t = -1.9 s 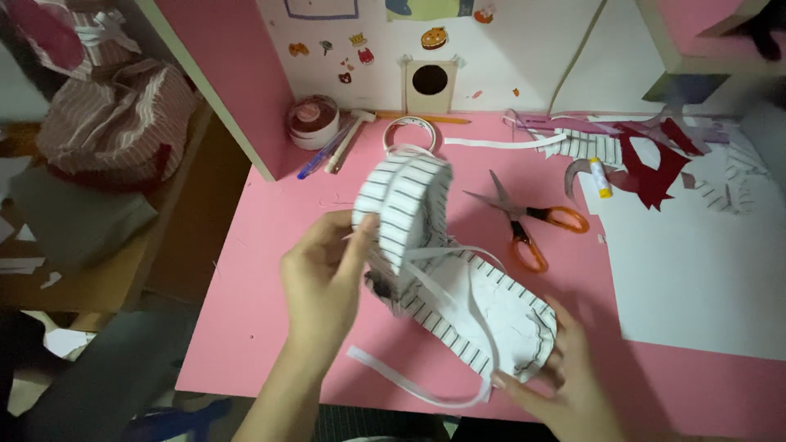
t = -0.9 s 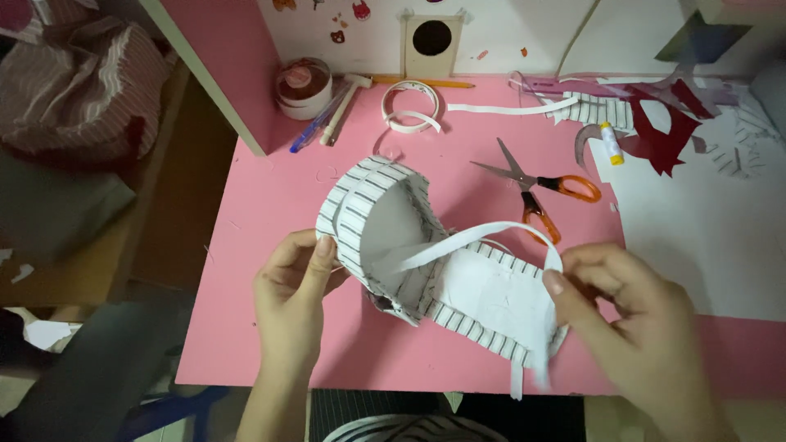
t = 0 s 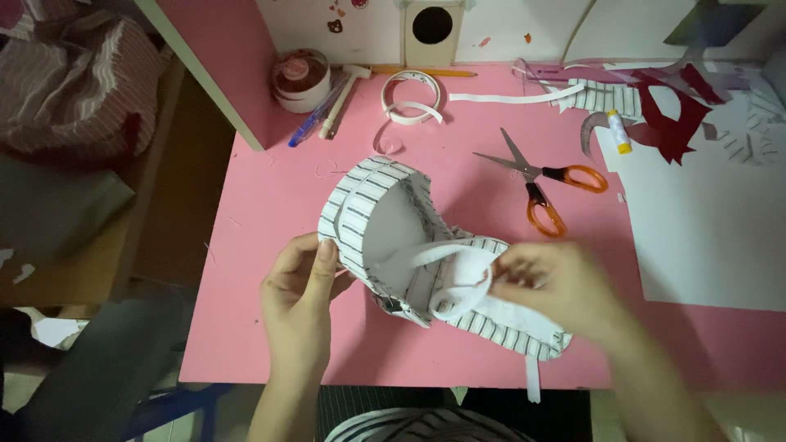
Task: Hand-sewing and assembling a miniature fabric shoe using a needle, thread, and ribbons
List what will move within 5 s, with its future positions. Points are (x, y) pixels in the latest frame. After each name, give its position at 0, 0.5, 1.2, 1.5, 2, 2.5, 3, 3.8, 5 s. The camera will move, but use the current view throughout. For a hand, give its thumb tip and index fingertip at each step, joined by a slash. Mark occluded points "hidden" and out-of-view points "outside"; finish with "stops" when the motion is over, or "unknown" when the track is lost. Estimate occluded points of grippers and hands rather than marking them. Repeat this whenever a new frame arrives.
striped fabric shoe: (427, 260) (431, 264) (443, 261) (444, 257) (455, 274) (455, 280) (459, 298) (470, 304) (488, 297)
white zipper ribbon: (464, 270) (446, 308) (447, 370) (445, 369) (439, 385) (405, 338) (515, 404) (467, 296) (422, 327)
left hand: (328, 244)/(345, 245) (329, 249)/(345, 250) (416, 281)/(405, 256) (421, 295)/(411, 269) (444, 336)/(393, 241) (375, 290)/(390, 246) (432, 311)/(403, 244) (414, 283)/(428, 284) (409, 262)/(428, 268)
right hand: (489, 291)/(490, 279) (516, 240)/(503, 234) (437, 313)/(444, 294) (453, 300)/(445, 271) (455, 319)/(448, 300) (419, 286)/(403, 271) (453, 317)/(437, 291) (470, 298)/(460, 257) (458, 246)/(452, 239)

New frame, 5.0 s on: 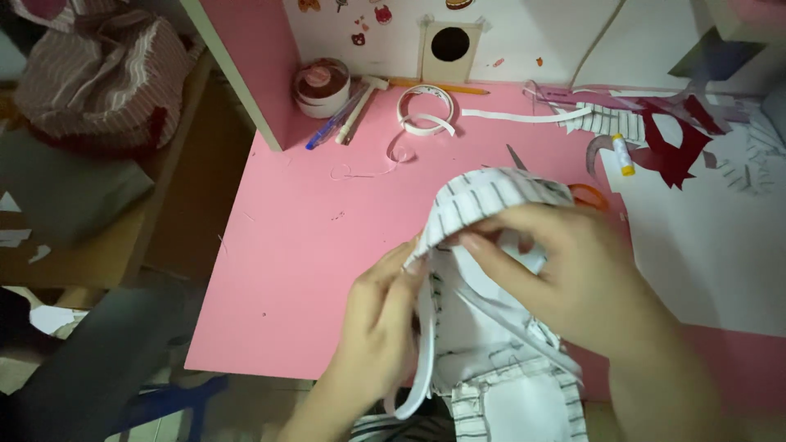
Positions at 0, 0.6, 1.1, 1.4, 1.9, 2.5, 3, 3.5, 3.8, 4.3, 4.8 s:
striped fabric shoe: (491, 295) (475, 318) (471, 319) (472, 324) (474, 324) (471, 324) (476, 262) (516, 308) (530, 313) (504, 310) (472, 303)
white zipper ribbon: (427, 319) (416, 325) (419, 324) (429, 314) (443, 311) (444, 309) (452, 314) (531, 286) (547, 331) (542, 308) (493, 288)
left hand: (419, 257)/(435, 265) (386, 270)/(408, 260) (403, 262)/(391, 300) (399, 272)/(394, 297) (405, 267)/(416, 305) (417, 270)/(420, 313) (437, 298)/(440, 279) (465, 318)/(467, 253) (482, 343)/(490, 269) (466, 326)/(471, 268) (423, 297)/(424, 253)
right hand: (465, 245)/(460, 240) (424, 271)/(419, 248) (426, 255)/(423, 244) (436, 250)/(421, 239) (439, 252)/(429, 244) (437, 249)/(432, 250) (447, 284)/(438, 266) (508, 346)/(494, 340) (517, 385)/(531, 297) (539, 313)/(522, 279) (568, 333)/(515, 325)

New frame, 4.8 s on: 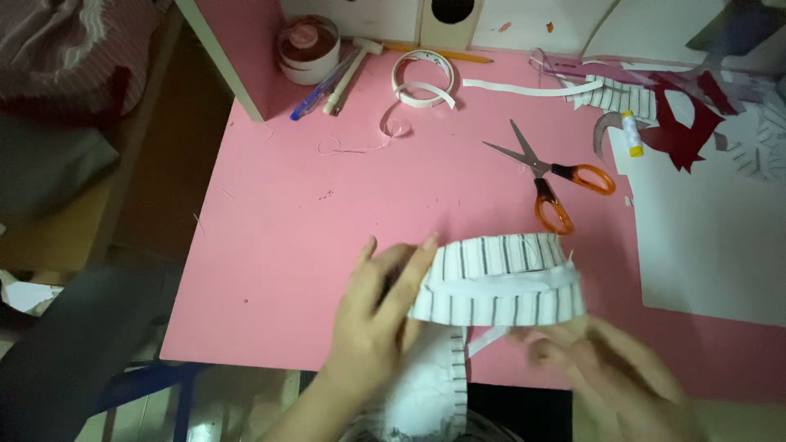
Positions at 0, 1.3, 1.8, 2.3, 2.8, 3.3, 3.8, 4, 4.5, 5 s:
striped fabric shoe: (479, 301) (401, 295) (397, 286) (391, 271) (387, 264) (383, 259) (388, 262) (385, 265) (379, 271) (380, 284)
white zipper ribbon: (504, 285) (489, 326) (468, 312) (455, 293) (438, 277) (436, 267) (450, 280) (451, 285) (440, 292) (449, 319)
left hand: (425, 293)/(428, 245) (505, 364)/(489, 325) (484, 343)/(414, 347) (485, 356)/(464, 276) (453, 323)/(437, 253) (466, 320)/(448, 264) (464, 320)/(454, 331) (471, 323)/(473, 325) (476, 332)/(480, 308) (445, 318)/(441, 333)
right hand: (585, 337)/(523, 323) (534, 326)/(522, 315) (516, 347)/(530, 347) (502, 338)/(517, 321) (503, 322)/(510, 319) (498, 318)/(505, 315) (478, 333)/(523, 293) (483, 337)/(503, 311) (488, 356)/(490, 332) (489, 368)/(506, 315)

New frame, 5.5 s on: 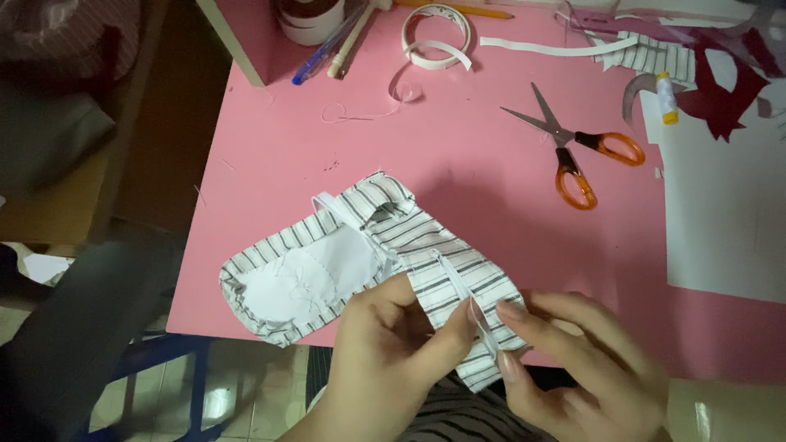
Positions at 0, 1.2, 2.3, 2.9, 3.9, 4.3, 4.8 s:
striped fabric shoe: (381, 260) (445, 250) (418, 244) (417, 232) (402, 241) (398, 238) (398, 233)
white zipper ribbon: (467, 297) (510, 283) (388, 196) (390, 181) (369, 188) (368, 188) (368, 181)
left hand: (476, 308)/(466, 320) (550, 352)/(536, 264) (520, 352)/(541, 340) (487, 325)/(460, 310) (483, 325)/(449, 348) (481, 331)/(471, 303) (474, 316)/(455, 329)
right hand: (509, 344)/(509, 312) (479, 384)/(567, 244) (520, 340)/(512, 287) (499, 326)/(513, 282) (500, 319)/(504, 285) (494, 319)/(500, 283) (492, 314)/(494, 281)

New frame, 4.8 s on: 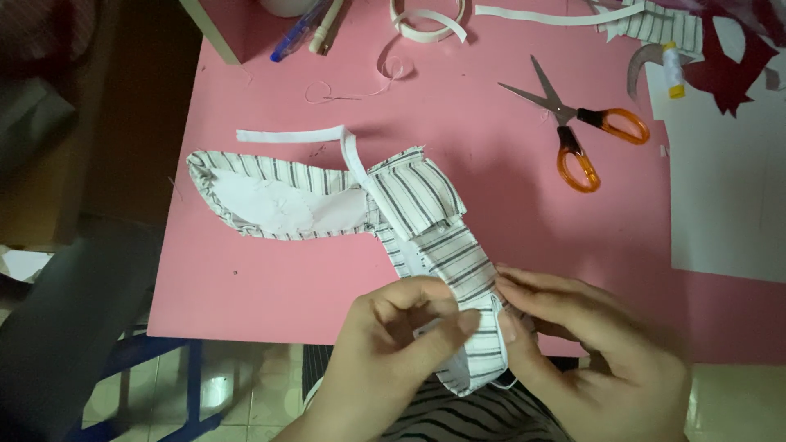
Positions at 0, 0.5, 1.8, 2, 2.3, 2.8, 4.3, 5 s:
striped fabric shoe: (393, 227) (387, 224) (366, 222) (374, 226) (389, 225) (404, 259) (388, 319) (411, 287)
white zipper ribbon: (357, 169) (362, 176) (378, 216) (389, 204) (388, 210) (432, 257) (475, 282) (486, 308)
left hand: (480, 316)/(459, 331) (470, 297)/(450, 328) (498, 330)/(482, 340) (484, 320)/(506, 314) (466, 288)/(465, 288) (525, 300)/(519, 278) (582, 307)/(631, 309) (624, 360)/(653, 369)
right hand: (500, 314)/(502, 278) (497, 314)/(494, 282) (512, 301)/(506, 272) (505, 320)/(505, 271) (525, 311)/(521, 274) (593, 292)/(574, 249) (680, 249)/(656, 276) (666, 231)/(671, 285)

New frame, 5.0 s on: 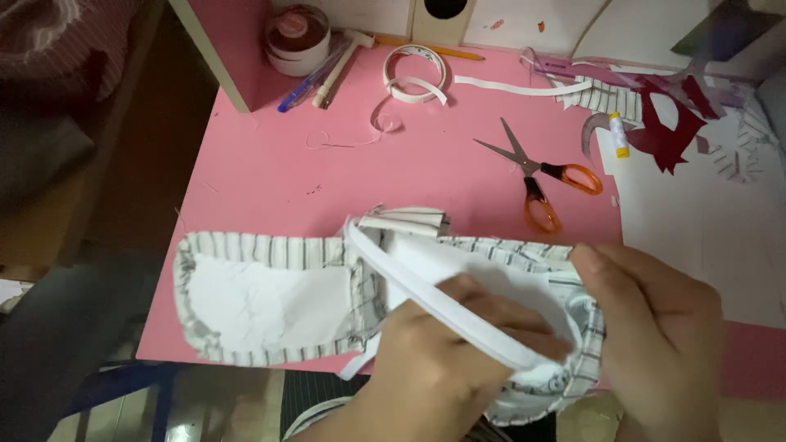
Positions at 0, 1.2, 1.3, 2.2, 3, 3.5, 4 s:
striped fabric shoe: (387, 301) (419, 254) (429, 232) (373, 267) (387, 249) (428, 181) (401, 218)
white zipper ribbon: (442, 307) (350, 342) (233, 326) (450, 277) (268, 368) (251, 378) (230, 390)
left hand: (538, 341)/(564, 351) (400, 405)/(432, 405) (303, 404)/(336, 389) (471, 285)/(489, 294) (352, 356)/(416, 360) unknown
right hand: (586, 255)/(592, 298) (637, 229)/(636, 272) (646, 225)/(644, 264) (563, 234)/(545, 263) (629, 243)/(591, 226) (671, 223)/(642, 225) (611, 210)/(578, 199)

